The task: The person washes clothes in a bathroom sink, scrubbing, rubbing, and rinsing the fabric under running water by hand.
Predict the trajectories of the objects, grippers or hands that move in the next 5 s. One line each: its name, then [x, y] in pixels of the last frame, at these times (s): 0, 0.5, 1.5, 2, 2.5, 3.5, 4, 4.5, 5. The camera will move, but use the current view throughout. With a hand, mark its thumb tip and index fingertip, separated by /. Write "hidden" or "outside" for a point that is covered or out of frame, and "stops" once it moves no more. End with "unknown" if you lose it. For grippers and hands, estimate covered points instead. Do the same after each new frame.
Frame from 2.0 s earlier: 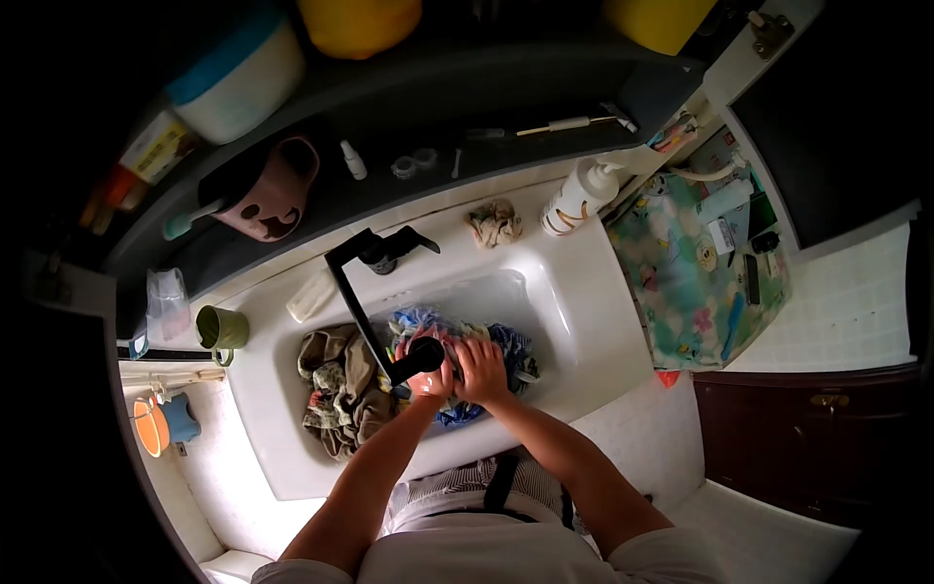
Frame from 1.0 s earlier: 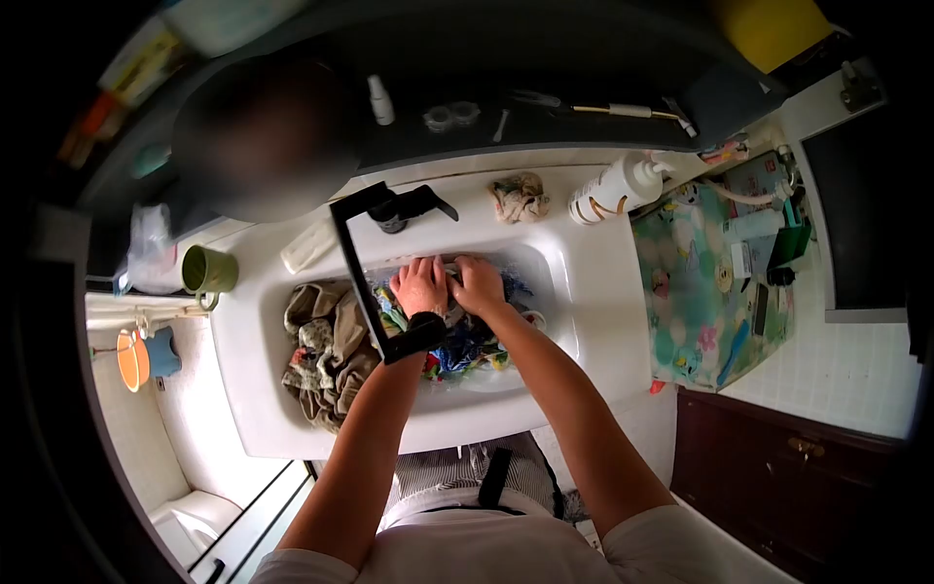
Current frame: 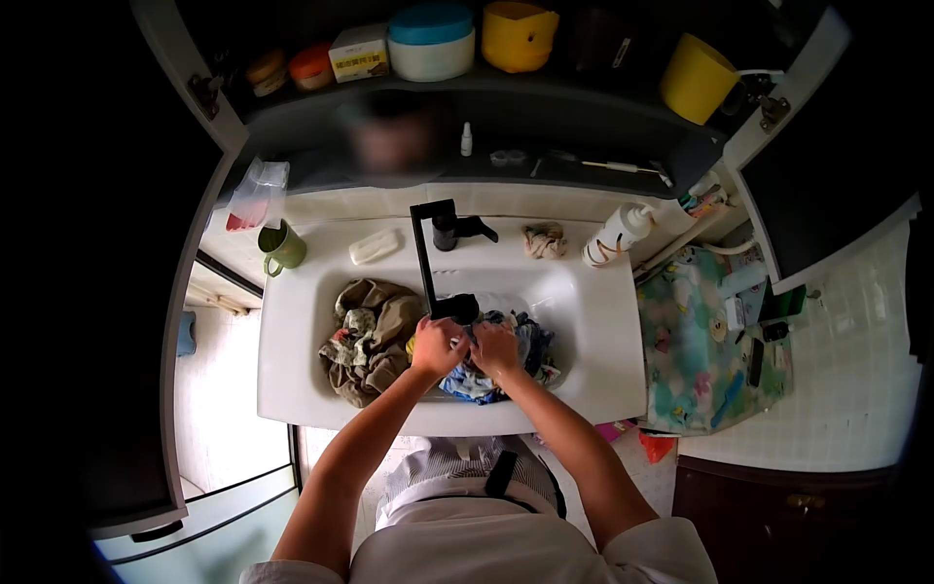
blue floral garment: [489, 355] [500, 354] [492, 313] [491, 304] [488, 309] [484, 329] [489, 337] [490, 332] [495, 307]
left hand: [466, 342]/[462, 341] [497, 337]/[487, 322] [474, 328]/[472, 324] [468, 294]/[460, 303] [464, 290]/[462, 294] [469, 391]/[454, 344] [504, 343]/[484, 310] [497, 337]/[480, 301] [482, 340]/[481, 311]
right hand: [473, 345]/[475, 334] [475, 392]/[475, 375] [483, 325]/[488, 322] [476, 300]/[483, 299] [475, 295]/[480, 295] [468, 367]/[468, 359] [451, 374]/[450, 358] [513, 302]/[518, 299] [500, 322]/[513, 310]

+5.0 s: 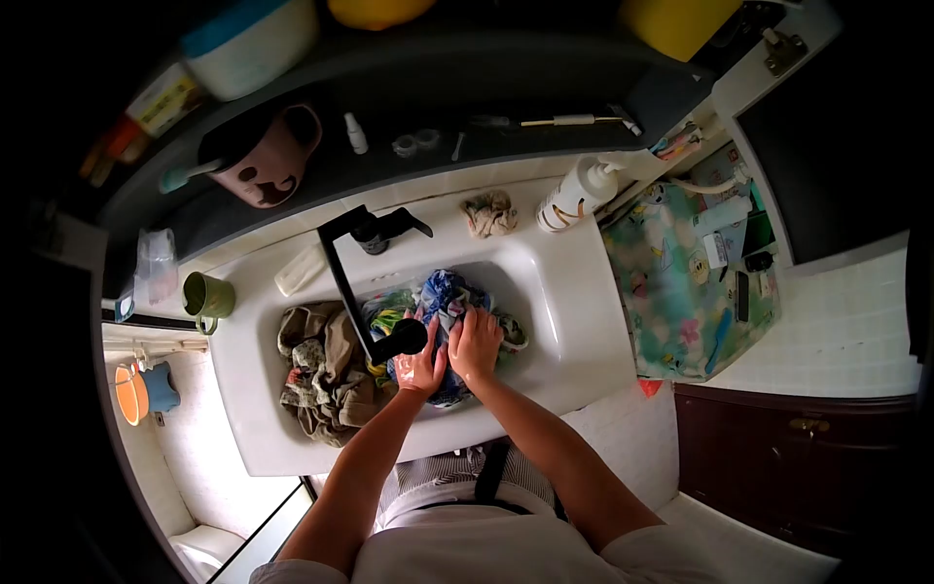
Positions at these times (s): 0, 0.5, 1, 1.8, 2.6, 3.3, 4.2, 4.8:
brown garment with patterned lining: [327, 369] [327, 369] [327, 369] [317, 363] [358, 368] [360, 351] [351, 352] [332, 377]
left hand: [442, 348]/[433, 317] [452, 311]/[449, 281] [453, 305]/[449, 275] [356, 422]/[339, 394] [364, 408]/[342, 393] [351, 335]/[346, 340] [328, 339]/[328, 351] [270, 424]/[274, 419]
right hand: [458, 324]/[469, 307] [467, 282]/[478, 270] [471, 280]/[479, 277] [318, 406]/[299, 369] [413, 342]/[409, 332] [342, 344]/[353, 335] [356, 401]/[353, 342] [366, 393]/[365, 384]

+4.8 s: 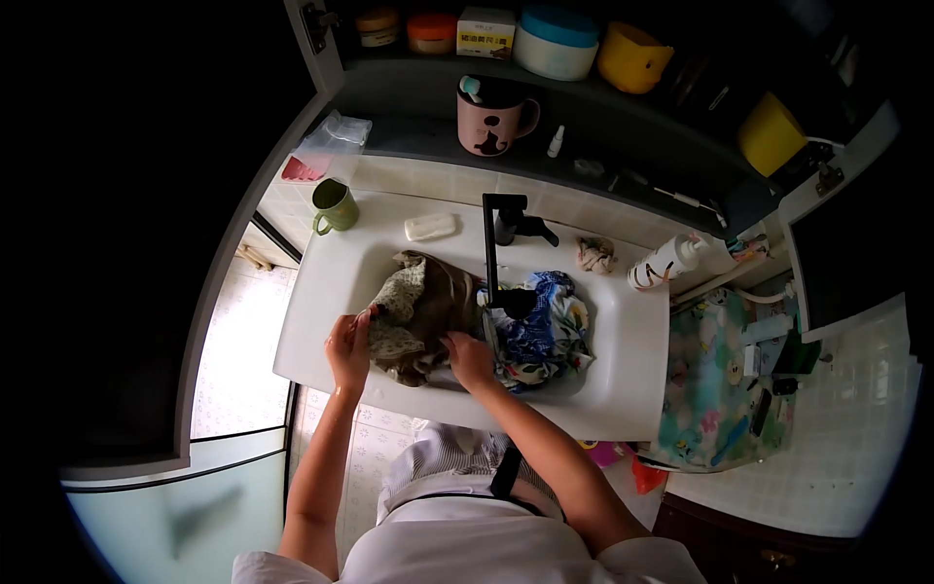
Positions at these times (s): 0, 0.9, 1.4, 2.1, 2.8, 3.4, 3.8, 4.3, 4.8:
left hand: [362, 316]/[365, 316] [398, 303]/[393, 298] [432, 272]/[423, 274] [426, 279]/[418, 281] [400, 332]/[404, 332] [392, 317]/[391, 322] [429, 293]/[425, 299] [434, 287]/[423, 299] [410, 266]/[402, 257]
right hand: [446, 343]/[448, 336] [414, 297]/[424, 286] [443, 288]/[449, 284] [438, 288]/[449, 283] [421, 291]/[428, 282] [425, 302]/[436, 304] [439, 290]/[449, 297] [444, 287]/[449, 291] [439, 290]/[450, 284]

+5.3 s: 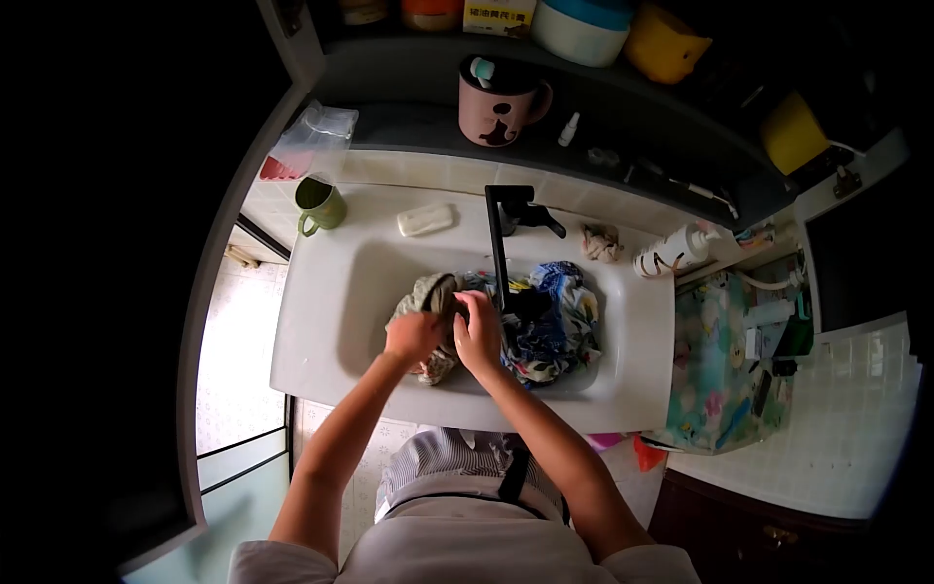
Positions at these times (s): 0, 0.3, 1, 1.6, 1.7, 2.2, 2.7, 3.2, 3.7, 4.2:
brown garment with patterned lining: [435, 321] [425, 348] [429, 339] [432, 318] [434, 317] [429, 315] [425, 340] [436, 353] [425, 353] [427, 347]
left hand: [438, 325]/[431, 331] [459, 385]/[448, 388] [437, 320]/[434, 305] [412, 277]/[414, 288] [412, 273]/[414, 288] [416, 267]/[415, 279] [415, 325]/[413, 319] [454, 333]/[449, 314] [441, 324]/[432, 315] [432, 309]/[425, 303]
right hand: [458, 315]/[460, 295] [410, 308]/[419, 290] [442, 337]/[447, 309] [428, 281]/[439, 275] [428, 274]/[440, 269] [429, 265]/[440, 272] [442, 339]/[450, 342] [474, 375]/[476, 374] [440, 323]/[446, 319] [439, 296]/[445, 294]

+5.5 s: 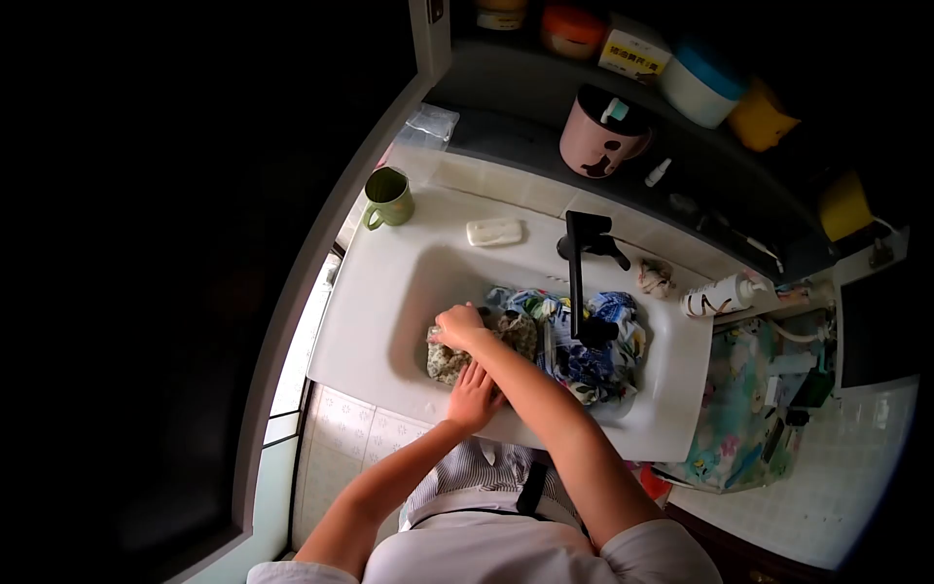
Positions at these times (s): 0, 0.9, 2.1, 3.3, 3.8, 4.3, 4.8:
brown garment with patterned lining: [474, 347] [511, 362] [488, 349] [493, 355] [475, 351] [465, 354] [480, 353]
left hand: [504, 394]/[495, 363] [517, 351]/[516, 330] [482, 308]/[480, 300] [467, 371]/[454, 338] [529, 362]/[525, 344] [497, 402]/[502, 381] [488, 333]/[484, 314]
right hand: [428, 339]/[441, 326] [530, 377]/[526, 373] [494, 296]/[502, 290] [491, 341]/[495, 343] [476, 402]/[476, 392] [469, 336]/[480, 321] [499, 354]/[505, 329]

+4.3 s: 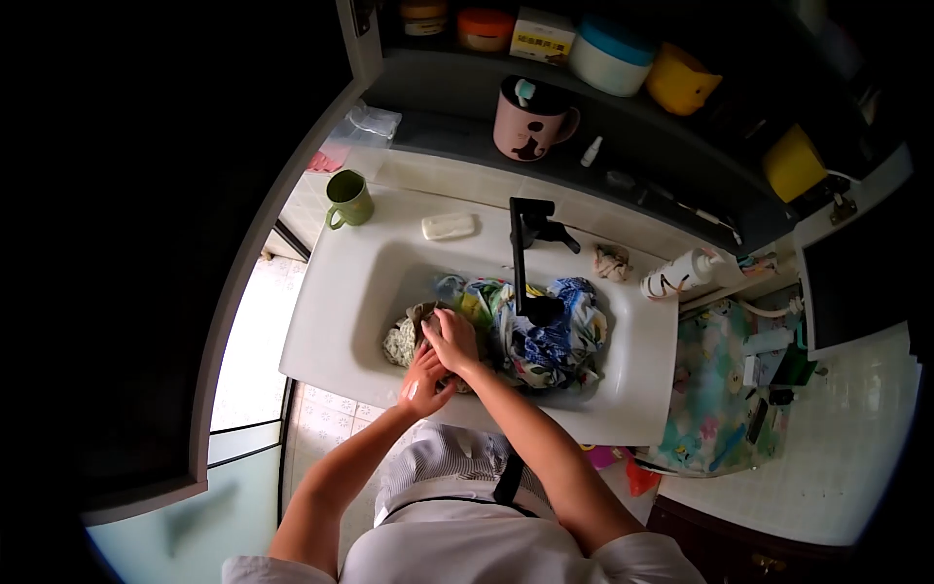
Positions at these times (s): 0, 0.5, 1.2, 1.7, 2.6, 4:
brown garment with patterned lining: [423, 342] [438, 341] [437, 330] [443, 333] [434, 319] [434, 319]
left hand: [454, 385]/[458, 364] [444, 321]/[440, 303] [447, 285]/[438, 276] [448, 281]/[443, 278] [509, 352]/[506, 307] [505, 390]/[520, 325]
right hand: [425, 324]/[436, 309] [456, 340]/[460, 316] [459, 293]/[464, 287] [462, 285]/[465, 291] [553, 310]/[579, 302] [512, 373]/[541, 310]

